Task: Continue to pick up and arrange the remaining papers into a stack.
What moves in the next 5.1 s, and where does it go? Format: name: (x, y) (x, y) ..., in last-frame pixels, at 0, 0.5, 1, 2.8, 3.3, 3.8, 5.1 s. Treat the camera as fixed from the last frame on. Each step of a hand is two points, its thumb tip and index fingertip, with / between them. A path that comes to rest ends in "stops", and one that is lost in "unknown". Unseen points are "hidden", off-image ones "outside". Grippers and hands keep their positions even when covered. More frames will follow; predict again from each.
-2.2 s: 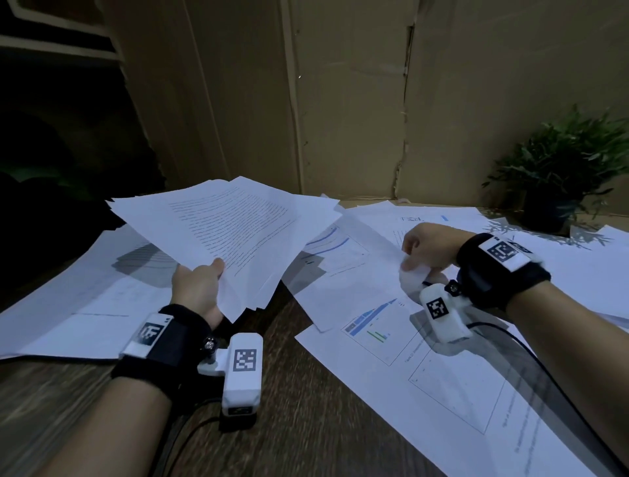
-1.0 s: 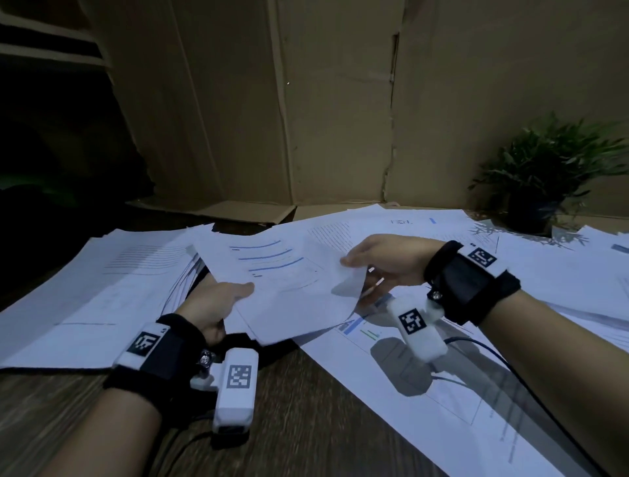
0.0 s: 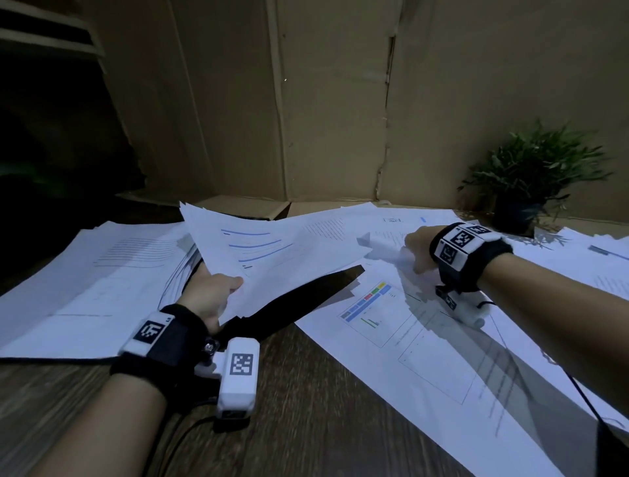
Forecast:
sheaf of printed papers: (265, 258) (268, 260) (284, 262) hidden (240, 228) (248, 238) (299, 244)
sheet with three blue lines: (267, 256) (270, 257) (284, 259) hidden hidden hidden hidden
sheet of printed text: (391, 246) (381, 224) (366, 184) hidden (235, 225) (242, 234) hidden
sheet with blue bar and green picture: (408, 218) (408, 218) (408, 218) hidden (371, 217) (405, 181) (305, 237)
left hand: (240, 278)/(243, 252) (244, 281)/(252, 258) (247, 285)/(256, 258) unknown
right hand: (421, 271)/(424, 264) (426, 227)/(435, 233) (419, 171)/(409, 176) unknown

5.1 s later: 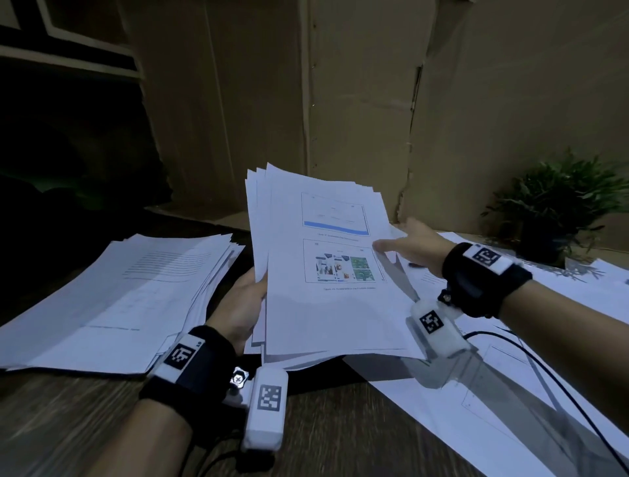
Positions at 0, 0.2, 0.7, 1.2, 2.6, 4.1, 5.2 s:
sheaf of printed papers: (324, 266) (326, 276) (249, 281) (266, 285) (267, 284) (261, 284) (272, 270)
sheet with blue bar and green picture: (332, 261) (331, 268) (252, 278) (270, 282) (270, 282) hidden hidden
sheet of dense text: (350, 257) (350, 257) (350, 257) (350, 257) (327, 256) (287, 254) (286, 270)
left hand: (286, 264)/(297, 254) (271, 244)/(305, 262) (246, 284)/(235, 271) (249, 301)/(239, 274) (248, 302)/(250, 271) (270, 279)/(272, 264) (263, 295)/(262, 269)
right hand: (369, 250)/(389, 237) (372, 246)/(371, 250) (398, 268)/(405, 265) (363, 279)/(363, 274) (362, 273)/(352, 253) (372, 251)/(365, 244) (431, 283)/(451, 279)

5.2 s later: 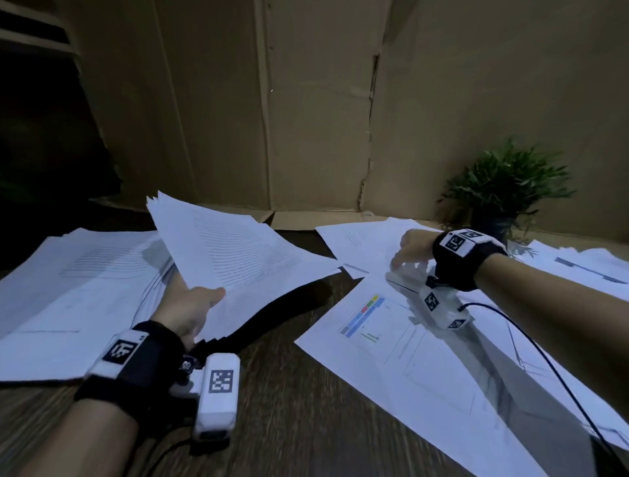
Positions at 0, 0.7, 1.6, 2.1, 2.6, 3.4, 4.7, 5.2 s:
sheaf of printed papers: (231, 261) (236, 263) (254, 273) (261, 277) (262, 278) (266, 253) (271, 222) (265, 188)
sheet with short text lines: (366, 244) (357, 245) (257, 270) (263, 275) (263, 276) hidden hidden hidden
sheet with full page of paragraphs: hidden hidden (383, 234) (383, 234) (349, 236) (271, 241) (256, 212) (246, 188)
left hand: (222, 287)/(221, 261) (224, 291)/(229, 268) (235, 295)/(240, 265) (238, 294)/(243, 260) (238, 294)/(241, 262) (255, 286)/(259, 262) (245, 258)/(253, 243) (255, 259)/(283, 268)
right hand: (390, 267)/(407, 263) (372, 267)/(375, 254) (285, 279)/(281, 286) unknown

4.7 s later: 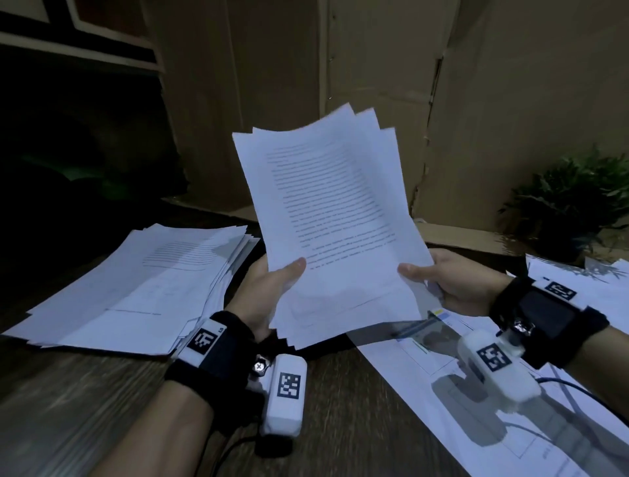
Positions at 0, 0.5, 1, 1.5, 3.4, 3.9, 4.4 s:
sheaf of printed papers: (329, 226) (328, 193) (335, 194) (348, 203) (242, 222) (143, 253) (148, 255)
sheet with full page of paragraphs: (324, 216) (319, 193) (331, 194) (352, 204) (233, 223) (128, 255) (136, 256)
left hand: (304, 259)/(311, 246) (316, 261)/(340, 272) (317, 265)/(332, 264) (319, 273)/(331, 268) (321, 287)/(330, 292) unknown
right hand: (400, 267)/(381, 262) (409, 241)/(389, 250) (408, 286)/(382, 279) (400, 268)/(380, 274) (288, 247)/(276, 250) (177, 267)/(157, 276) (186, 271)/(165, 279)

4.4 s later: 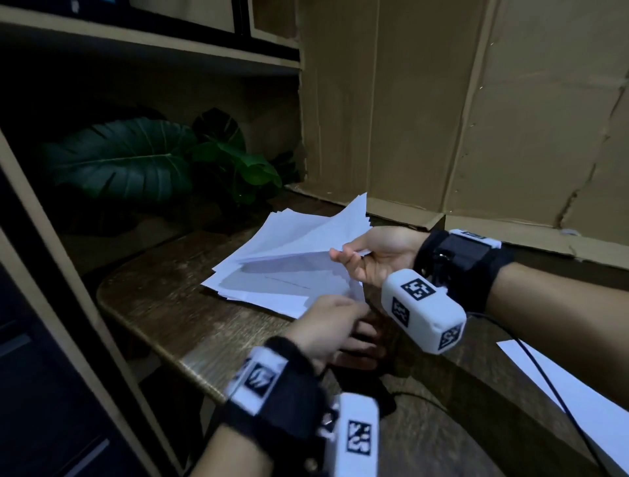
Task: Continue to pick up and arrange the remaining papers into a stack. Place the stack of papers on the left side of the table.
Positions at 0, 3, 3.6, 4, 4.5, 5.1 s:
sheaf of printed papers: (313, 236) (306, 261) stops
sheet with full page of paragraphs: (313, 236) (314, 259) stops
sheet with multicolored bar screenshot: (575, 393) hidden (572, 424) (594, 420) (621, 445) outside

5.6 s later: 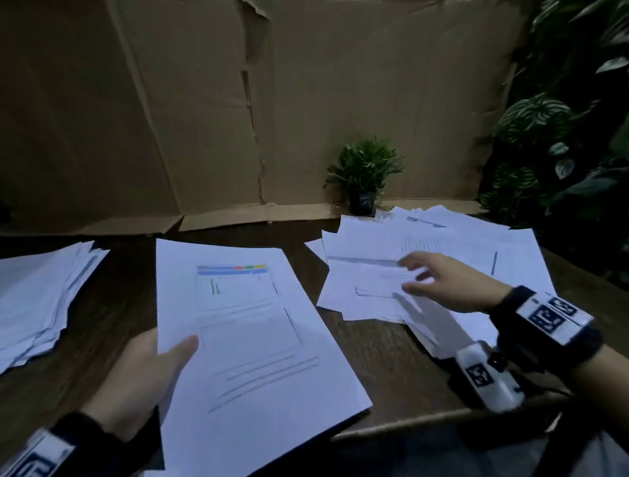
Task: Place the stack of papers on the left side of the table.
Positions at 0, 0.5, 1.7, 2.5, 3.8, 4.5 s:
sheet with multicolored bar screenshot: (246, 339) (287, 289) (309, 359) (351, 350) hidden hidden
sheet with half page of text: (398, 246) (401, 240) (313, 279) (316, 268) (516, 156) (478, 161)
loose spread of printed papers: (452, 270) (452, 270) (452, 270) (452, 270) (440, 282) (338, 304)
left hand: (195, 338)/(207, 333) (249, 281)/(252, 275) (260, 262)/(281, 275) (273, 279)/(278, 249) (449, 294)/(433, 255) (336, 350)/(333, 289)
right hand: (401, 286)/(398, 267) (412, 255)/(402, 256) (364, 279)/(343, 285) (344, 249)/(338, 261) (520, 201)/(475, 207) (494, 191)/(485, 188)

